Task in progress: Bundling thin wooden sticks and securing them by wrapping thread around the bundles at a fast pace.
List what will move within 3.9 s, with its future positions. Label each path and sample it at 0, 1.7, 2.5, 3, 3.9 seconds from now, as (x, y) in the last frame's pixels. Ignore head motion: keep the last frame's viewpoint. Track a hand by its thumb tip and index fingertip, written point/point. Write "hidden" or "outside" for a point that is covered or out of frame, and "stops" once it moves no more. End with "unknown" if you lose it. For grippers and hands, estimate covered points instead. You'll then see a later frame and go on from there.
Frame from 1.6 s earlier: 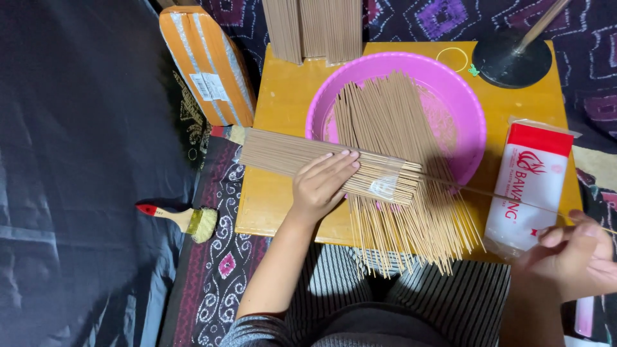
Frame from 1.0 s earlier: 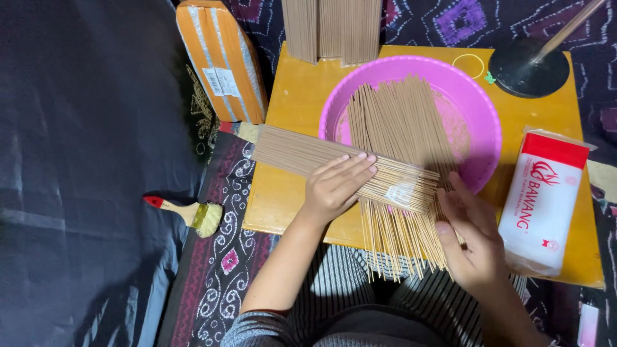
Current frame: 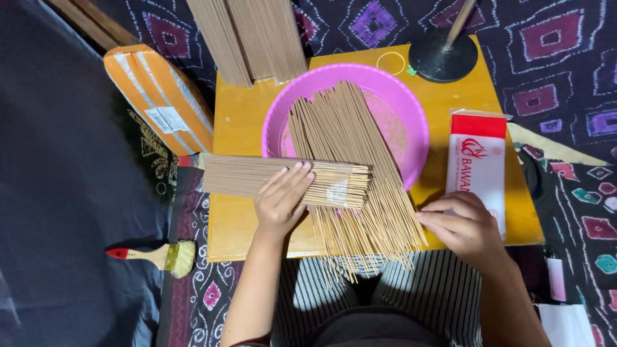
thin incense stick: (397, 173) (490, 192) (469, 187) (378, 186) hidden
right hand: (420, 221)/(416, 215) (609, 209)/(605, 207) (552, 198)/(540, 190) (432, 186)/(433, 185) (393, 196)/(387, 183)

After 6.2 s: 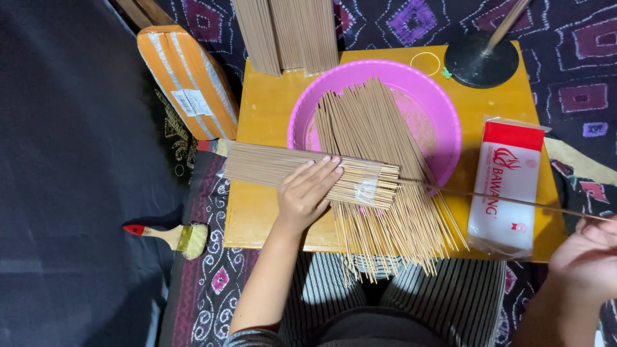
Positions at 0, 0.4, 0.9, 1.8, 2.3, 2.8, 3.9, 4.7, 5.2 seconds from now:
thin incense stick: (509, 200) (477, 198) (483, 203) (404, 189) hidden hidden hidden hidden hidden
thin incense stick: hidden hidden hidden hidden hidden hidden (483, 158) (485, 182) (486, 196)
right hand: (611, 228)/(597, 230) (590, 228)/(567, 216) (557, 226)/(556, 215) (424, 206)/(420, 179) (408, 218)/(432, 173) (414, 206)/(419, 164) (575, 205)/(557, 212) unknown

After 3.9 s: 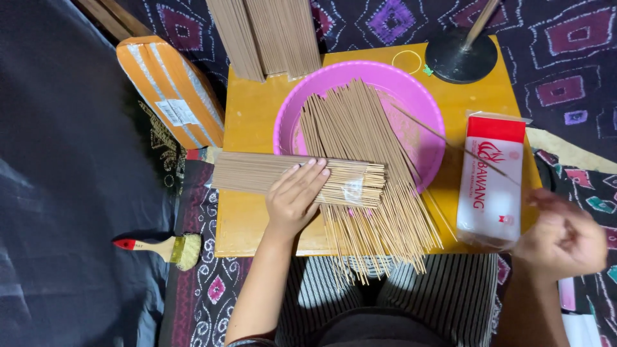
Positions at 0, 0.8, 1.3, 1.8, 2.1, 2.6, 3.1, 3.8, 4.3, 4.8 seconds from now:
thin incense stick: (468, 153) (471, 177) (473, 191) (404, 175) (389, 174) hidden hidden hidden hidden hidden
thin incense stick: hidden hidden hidden hidden hidden hidden hidden hidden (503, 203) (495, 192)
left hand: (315, 185)/(327, 172) (314, 187)/(329, 171) (319, 187)/(322, 168) (315, 184)/(327, 173) (315, 186)/(327, 176) (317, 189)/(329, 179) (317, 193)/(329, 176) (318, 192)/(329, 175) (327, 190)/(333, 175) (320, 191)/(330, 174)

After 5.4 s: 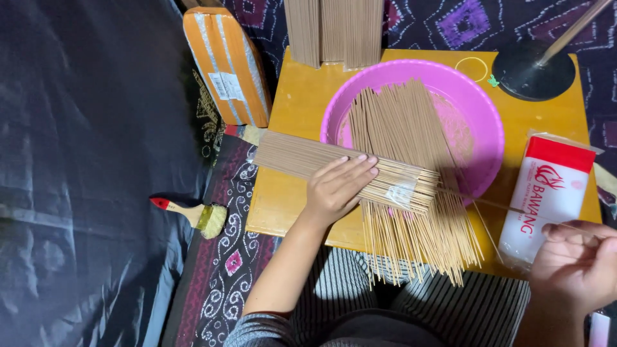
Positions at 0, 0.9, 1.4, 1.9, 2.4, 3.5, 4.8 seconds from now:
thin incense stick: (496, 205) (447, 196) hidden hidden hidden hidden hidden
left hand: (363, 179)/(376, 171) (362, 182)/(376, 173) (362, 180)/(376, 174) (371, 180)/(382, 163) (357, 175)/(366, 158) (348, 185)/(366, 150) (351, 178)/(360, 155)
right hand: (610, 241)/(577, 231) (507, 211)/(501, 208) (442, 201)/(446, 190) (503, 213)/(504, 203) (476, 236)/(465, 229) (487, 232)/(490, 220) (541, 279)/(555, 275)

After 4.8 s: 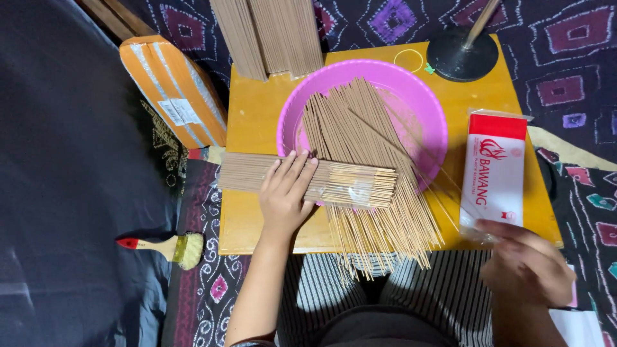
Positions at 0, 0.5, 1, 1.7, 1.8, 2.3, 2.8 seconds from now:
thin incense stick: (419, 170) (467, 184) (498, 193) (479, 199) (472, 198) (413, 191) hidden

